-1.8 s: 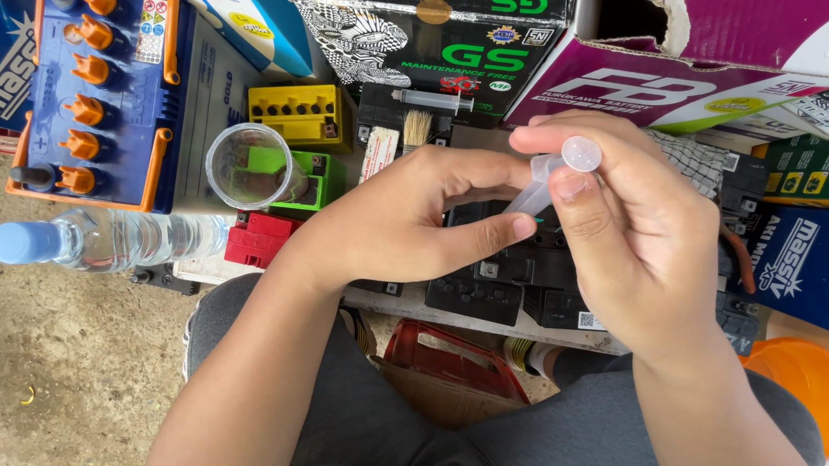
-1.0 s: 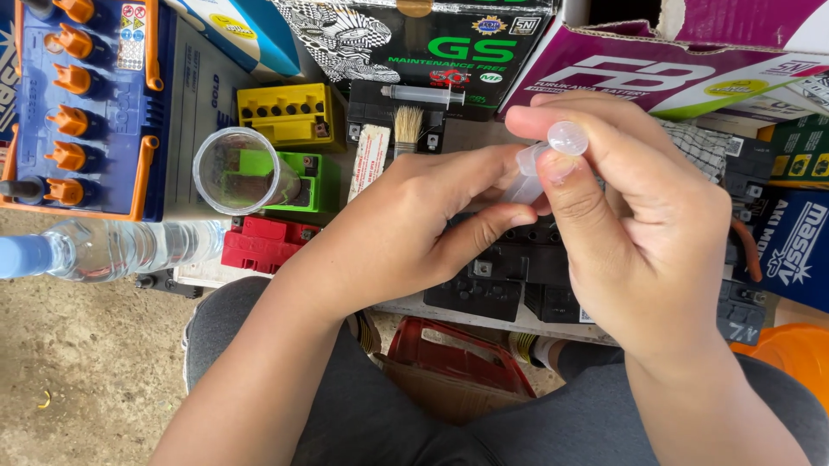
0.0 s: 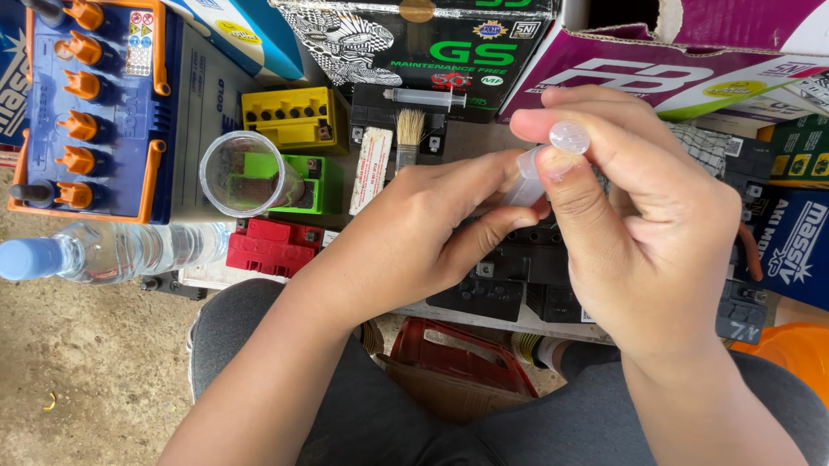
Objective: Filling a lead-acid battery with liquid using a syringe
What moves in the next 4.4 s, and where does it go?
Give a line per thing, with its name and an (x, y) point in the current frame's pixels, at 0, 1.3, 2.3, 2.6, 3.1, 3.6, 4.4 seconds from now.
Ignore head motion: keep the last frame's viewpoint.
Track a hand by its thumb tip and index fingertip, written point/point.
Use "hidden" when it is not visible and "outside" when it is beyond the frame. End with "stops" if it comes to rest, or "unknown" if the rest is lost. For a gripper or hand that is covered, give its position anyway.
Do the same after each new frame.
large clear syringe with needle: (531, 172) (543, 178) (547, 180) (551, 178) (552, 173) (563, 163) (553, 163)
left hand: (529, 222)/(539, 182) (535, 227)/(540, 197) (535, 233)/(546, 199) (534, 234)/(546, 199) (533, 232)/(549, 196) stops
right hand: (553, 146)/(529, 113) (581, 133)/(550, 105) (595, 108)/(558, 92) (606, 97)/(566, 76) (622, 64)/(580, 57) (637, 43)/(613, 17) (649, 76)/(661, 17)

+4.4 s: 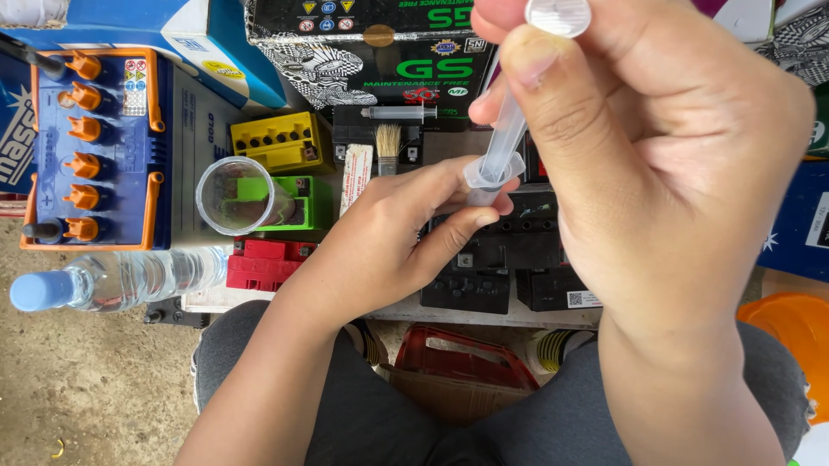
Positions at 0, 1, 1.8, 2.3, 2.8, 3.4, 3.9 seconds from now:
large clear syringe with needle: (500, 153) (629, 135) (358, 264) (345, 257) (348, 249) (345, 245) (339, 244)
left hand: (489, 219)/(506, 181) (485, 285)/(481, 283) (297, 236)/(351, 218) (285, 229)/(339, 212) stops
right hand: (562, 72)/(568, 25) (649, 145)/(660, 47) (395, 398)/(361, 230) (417, 341)/(343, 227) (431, 308)/(346, 224) (407, 293)/(349, 223) (383, 283)/(356, 226)

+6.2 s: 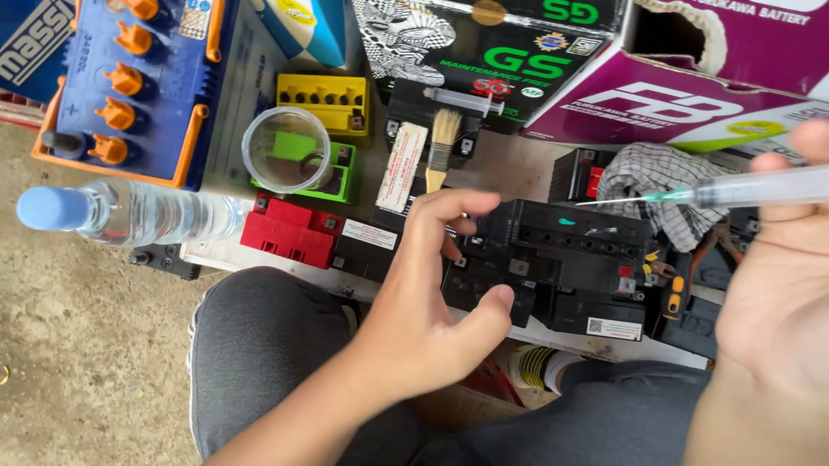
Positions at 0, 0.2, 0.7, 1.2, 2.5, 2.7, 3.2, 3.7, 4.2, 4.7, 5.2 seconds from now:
large clear syringe with needle: (764, 189) (738, 196) (684, 185) (592, 169) (580, 167) (585, 168) (583, 168) (586, 170) (595, 158) (582, 177) (573, 209)
checkered cloth: (663, 181) (663, 181) hidden hidden (710, 164) (639, 186) (693, 188) (731, 137) (781, 173) stops
left hand: (494, 294)/(487, 207) (520, 299)/(506, 172) (485, 283)/(511, 166) (518, 195)/(584, 113) (577, 209)/(602, 173) (584, 211)/(607, 178) (579, 208)/(601, 180) (582, 209)/(603, 181) (581, 204)/(608, 161) (577, 228)/(595, 192) (567, 237)/(580, 207)
right hand: outside outside/(828, 134) (767, 164)/(705, 124) (623, 144)/(572, 101) (717, 175)/(701, 119) (611, 232)/(599, 204) (654, 215)/(640, 200) (698, 154)/(670, 136) (703, 136)/(699, 100) (602, 172)/(574, 131) (582, 210)/(547, 173)

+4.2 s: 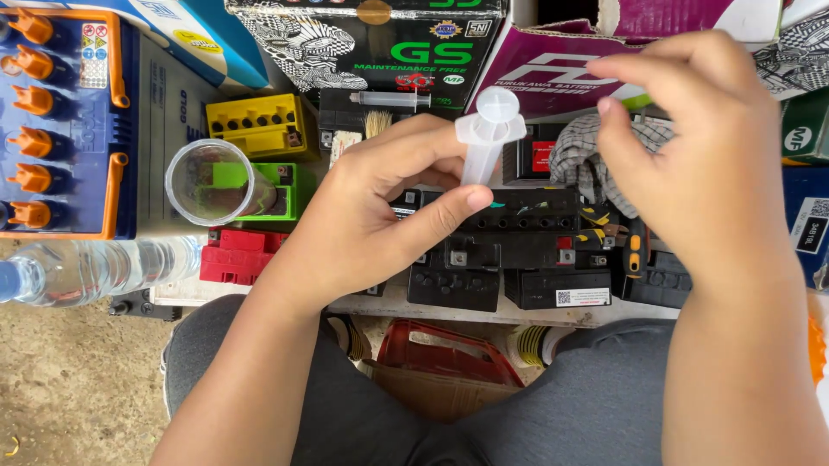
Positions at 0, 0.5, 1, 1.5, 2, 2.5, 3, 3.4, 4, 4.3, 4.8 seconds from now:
large clear syringe with needle: (484, 150) (467, 173) (462, 207) (455, 208) (485, 201) (449, 273) (475, 287) (466, 298) (476, 248) (476, 219) (455, 167)
left hand: (480, 197)/(498, 151) (478, 222)/(488, 184) (470, 233)/(477, 201) (463, 237)/(478, 204) (480, 235)/(496, 206) (471, 258)/(449, 252) (480, 262)/(465, 257) (478, 272)/(471, 272) (468, 252)/(489, 243) (478, 245)/(493, 218) (471, 225)/(487, 190)
right hand: (607, 103)/(595, 68) (476, 168)/(446, 130) (458, 210)/(423, 177) (455, 212)/(419, 183) (483, 205)/(449, 183) (465, 263)/(409, 252) (488, 272)/(427, 264) (478, 282)/(422, 281) (469, 250)/(441, 235) (470, 226)/(443, 195) (468, 168)/(436, 137)

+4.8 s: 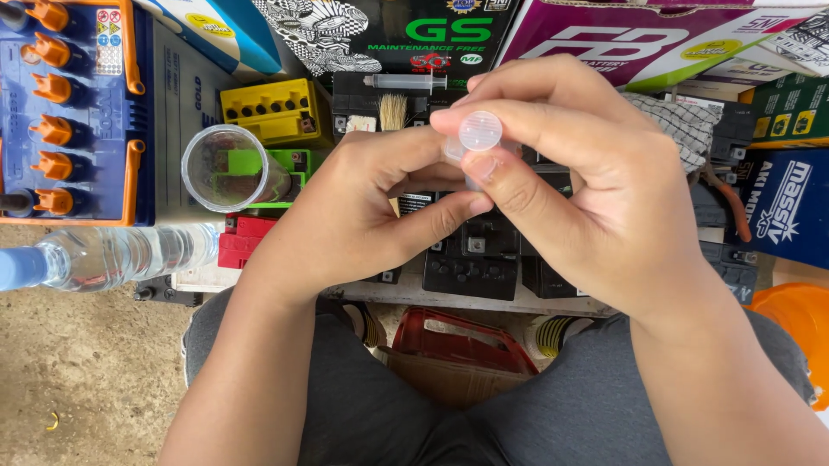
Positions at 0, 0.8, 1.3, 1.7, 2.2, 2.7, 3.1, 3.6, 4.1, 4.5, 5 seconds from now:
large clear syringe with needle: (471, 146) (471, 141) (469, 141) (470, 141) (472, 141) (491, 124) (494, 130) (509, 126) (537, 114) (594, 149) (596, 203)
left hand: (487, 208)/(505, 170) (481, 183)/(500, 150) (483, 183)/(483, 155) (485, 184)/(486, 148) (486, 186)/(483, 164) (494, 174)/(501, 156) (497, 179)/(500, 164) (506, 181)/(508, 161) (522, 177)/(537, 145) (554, 201)/(585, 143) (548, 226)/(602, 192)
right hand: (485, 146)/(451, 114) (475, 120)/(446, 92) (468, 113)/(453, 84) (460, 107)/(454, 79) (460, 100)/(457, 73) (491, 70)/(482, 44) (498, 79)/(489, 59) (521, 58)/(519, 36) (574, 58)/(559, 46) (669, 124)/(633, 83) (682, 203)/(658, 165)

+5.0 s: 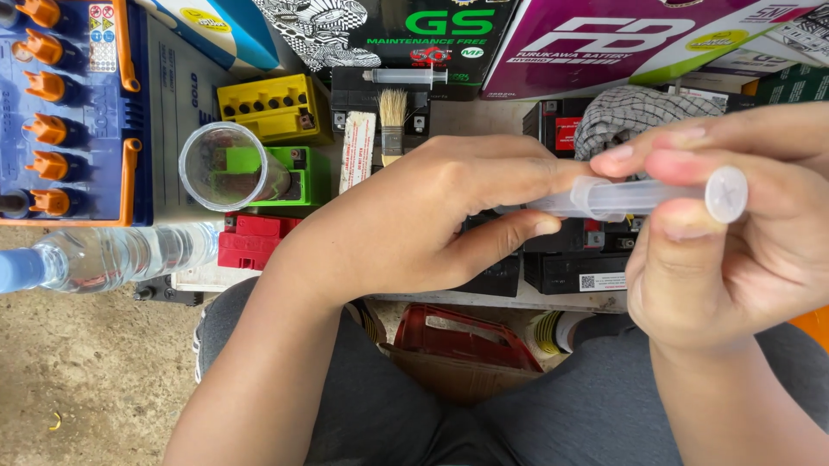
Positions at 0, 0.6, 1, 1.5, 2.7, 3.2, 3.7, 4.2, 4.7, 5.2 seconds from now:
large clear syringe with needle: (602, 199) (600, 202) (608, 175) (612, 168) (646, 158) (650, 170) (741, 146) (538, 219) (363, 261) (344, 251)
left hand: (553, 223)/(609, 188) (552, 228)/(608, 184) (557, 218)/(589, 176) (552, 213)/(579, 169) (556, 219)/(589, 164) (556, 221)/(576, 183) (564, 244)/(554, 215) (443, 222)/(471, 171) (299, 230)/(341, 201) (281, 227)/(330, 202)
right hand: (693, 199)/(666, 159) (662, 194)/(644, 170) (696, 145)/(669, 126) (734, 118)/(694, 96) (683, 142)/(717, 39) (586, 216)/(609, 106) (724, 148)/(736, 103) (505, 230)/(521, 195) (396, 433)/(362, 222) (442, 383)/(335, 222)

